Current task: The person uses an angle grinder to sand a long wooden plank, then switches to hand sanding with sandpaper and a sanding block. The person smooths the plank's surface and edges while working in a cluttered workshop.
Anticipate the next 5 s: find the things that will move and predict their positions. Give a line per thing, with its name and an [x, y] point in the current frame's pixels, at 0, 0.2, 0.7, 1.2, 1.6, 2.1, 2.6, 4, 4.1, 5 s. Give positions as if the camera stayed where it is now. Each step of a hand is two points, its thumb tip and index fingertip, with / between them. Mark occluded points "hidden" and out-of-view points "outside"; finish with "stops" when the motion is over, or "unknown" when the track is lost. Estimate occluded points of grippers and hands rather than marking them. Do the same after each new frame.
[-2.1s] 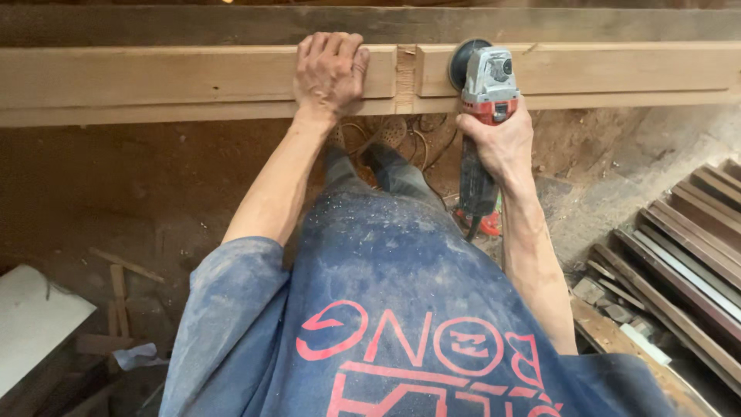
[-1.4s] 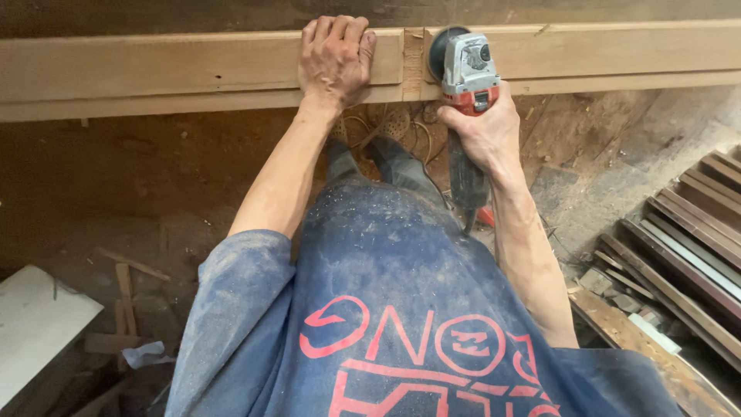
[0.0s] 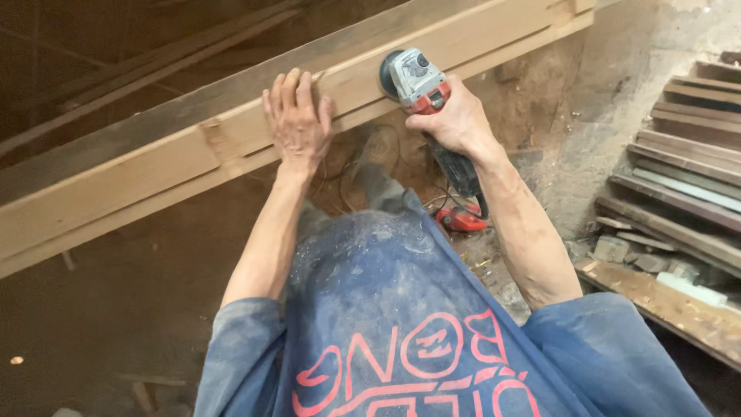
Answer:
red and grey angle grinder: [433, 114] [489, 91] [451, 92] [552, 63] [523, 96] [535, 83] [351, 138] [144, 219] [89, 226] [104, 229]
left hand: [323, 99]/[302, 75] [340, 84]/[319, 62] [340, 85]/[327, 64] [349, 85]/[330, 67] [351, 87]/[334, 68] [338, 97]/[319, 77] [241, 129]/[226, 107] [22, 234]/outside outside outside
right hand: [412, 122]/[436, 91] [464, 99]/[488, 67] [432, 107]/[449, 71] [524, 73]/[549, 39] [505, 104]/[532, 71] [507, 84]/[533, 62] [323, 153]/[357, 114] [108, 230]/[130, 195] [58, 245]/[81, 208] [65, 234]/[97, 196]

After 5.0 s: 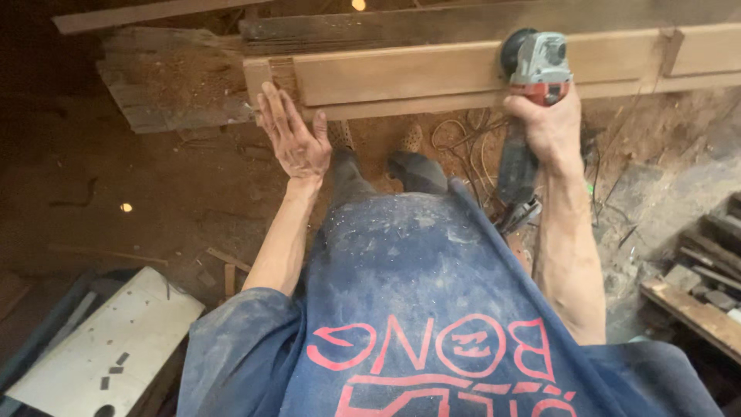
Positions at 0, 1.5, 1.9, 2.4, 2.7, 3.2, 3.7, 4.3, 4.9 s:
red and grey angle grinder: [534, 107] [458, 123] [405, 127] [579, 135] [672, 133] [572, 99] [691, 101] [592, 107] [682, 158]
long notched wooden plank: [665, 60] [665, 60] [665, 60] [665, 60] [665, 60] [665, 60] [665, 60] [665, 60] outside
left hand: [321, 111]/[280, 90] [325, 111]/[301, 86] [337, 109]/[304, 83] [479, 96]/[452, 50] [491, 94]/[457, 49] [493, 92]/[459, 47] [478, 92]/[442, 47] [482, 88]/[454, 41] [507, 76]/outside
right hand: [505, 100]/[530, 73] [428, 127]/[459, 100] [387, 142]/[419, 98] [560, 138]/[588, 112] [649, 130]/[678, 112] [566, 114]/[588, 84] [672, 102]/[697, 80] [592, 123]/[615, 87] [679, 144]/[685, 136]

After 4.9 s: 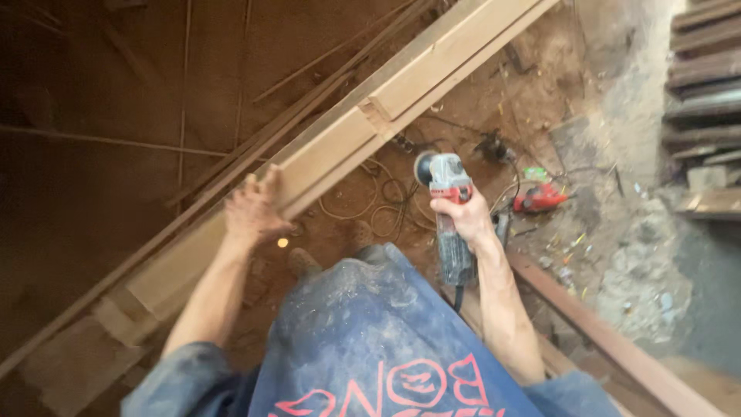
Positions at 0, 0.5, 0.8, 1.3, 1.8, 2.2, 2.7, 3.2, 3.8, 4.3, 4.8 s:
red and grey angle grinder: [452, 208] [441, 186] [389, 169] [333, 180] [331, 183] [449, 136] [415, 178] [435, 189] [429, 193] [346, 200] [240, 279]
long notched wooden plank: [376, 116] [365, 102] [441, 46] [404, 90] [435, 64] [434, 81] [428, 67] [354, 70] [368, 79] [366, 105] [366, 105]
left hand: [291, 229]/[272, 164] [226, 171]/[228, 151] [236, 178]/[236, 175] [219, 207]/[214, 193] [205, 215]/[206, 209] [208, 218]/[210, 207] [274, 200]/[260, 163] [278, 203]/[242, 137] [282, 206]/[266, 151] [365, 263]/[334, 206] [284, 337]/[247, 287]
right hand: [436, 204]/[444, 190] [425, 187]/[429, 172] [366, 171]/[377, 145] [310, 190]/[332, 157] [314, 199]/[333, 163] [426, 137]/[445, 118] [446, 160]/[409, 160] [455, 180]/[432, 174] [458, 181]/[426, 175] [364, 189]/[346, 189] [236, 285]/[259, 269]

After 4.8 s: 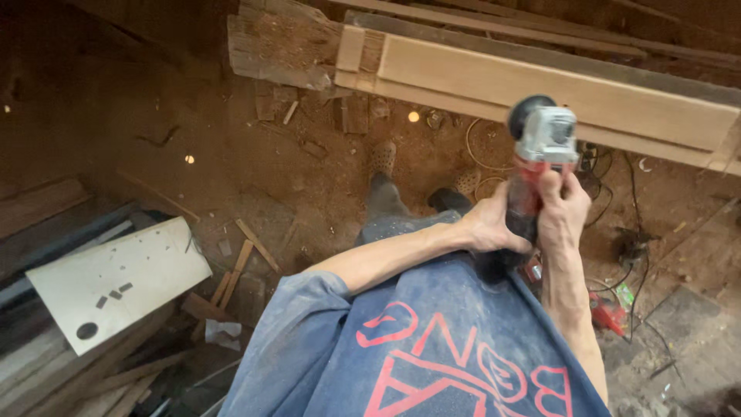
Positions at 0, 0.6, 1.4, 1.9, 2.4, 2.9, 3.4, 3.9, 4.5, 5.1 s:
red and grey angle grinder: [535, 171] [365, 149] [480, 169] [523, 169] [577, 182] [593, 185] [689, 213] [698, 218] [510, 157] [657, 210]
left hand: [528, 251]/[519, 179] [375, 178]/[375, 149] [494, 194]/[487, 172] [544, 192]/[533, 165] [595, 207]/[579, 184] [616, 209]/[601, 179] [714, 240]/[691, 217] [724, 245]/[678, 226] [532, 177]/[516, 157] [683, 236]/[653, 215]
right hand: [540, 175]/[542, 178] [340, 156]/[379, 131] [452, 167]/[487, 154] [504, 172]/[533, 155] [570, 180]/[576, 158] [573, 190]/[599, 171] [675, 216]/[696, 202] [675, 215]/[697, 210] [497, 173]/[521, 143] [645, 217]/[662, 199]

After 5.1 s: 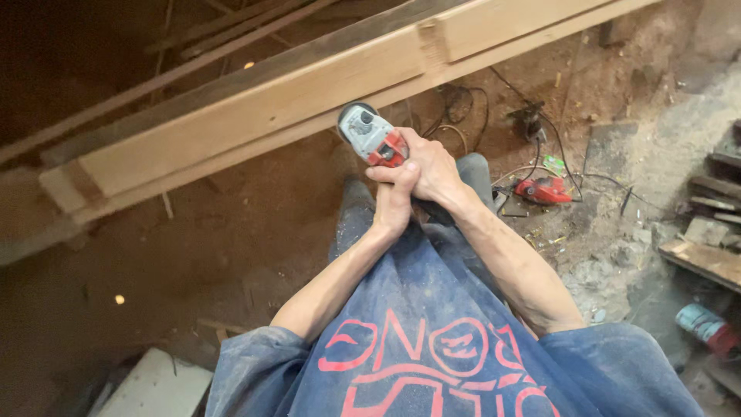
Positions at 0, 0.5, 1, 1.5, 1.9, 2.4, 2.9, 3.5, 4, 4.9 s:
red and grey angle grinder: [390, 153] [471, 134] [542, 118] [399, 152] [400, 149] [510, 122] [636, 85] [646, 87] [572, 100] [673, 99]
left hand: [412, 168]/[406, 149] [510, 148]/[495, 132] [575, 134]/[546, 134] [424, 166]/[417, 149] [422, 163]/[415, 148] [551, 132]/[536, 126] [696, 89]/[658, 99] [697, 93]/[652, 102] [620, 110]/[592, 108] [683, 139]/[639, 91]
right hand: [372, 174]/[394, 137] [466, 152]/[487, 117] [527, 130]/[543, 114] [389, 177]/[405, 135] [387, 175]/[406, 132] [517, 133]/[535, 102] [660, 89]/[671, 66] [669, 85]/[675, 68] [595, 105]/[606, 76] [709, 99]/[677, 88]

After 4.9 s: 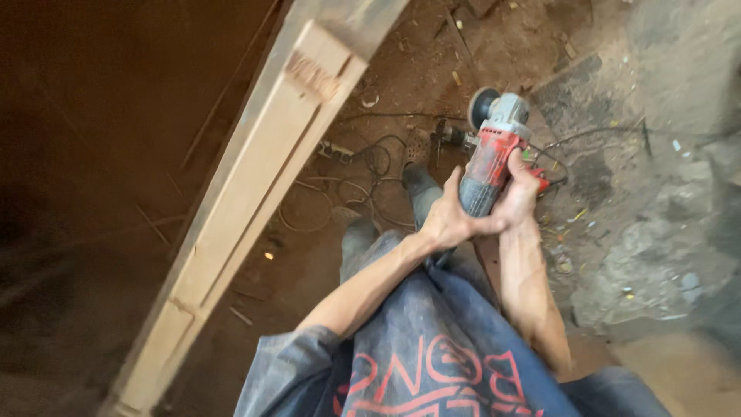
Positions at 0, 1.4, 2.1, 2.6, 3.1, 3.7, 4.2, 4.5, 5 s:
red and grey angle grinder: [490, 160] [442, 130] [429, 67] [429, 67] [429, 67] hidden hidden hidden hidden
long notched wooden plank: [191, 303] [191, 303] [191, 303] [191, 303] [186, 266] [126, 287] [155, 407] stops
left hand: [498, 227]/[452, 170] [424, 182]/[421, 182] [439, 154]/[437, 150] [260, 230]/[248, 225] [227, 285]/[179, 255] [228, 258]/[160, 241] [341, 344]/[334, 342] [364, 366]/[370, 357] [330, 410]/[329, 401]
right hand: [518, 152]/[490, 144] [443, 140]/[438, 124] [460, 151]/[459, 164] [311, 191]/[304, 177] [266, 210]/[199, 209] [260, 188]/[189, 185] [290, 265]/[290, 262] [285, 315]/[282, 309] [258, 336]/[255, 340]

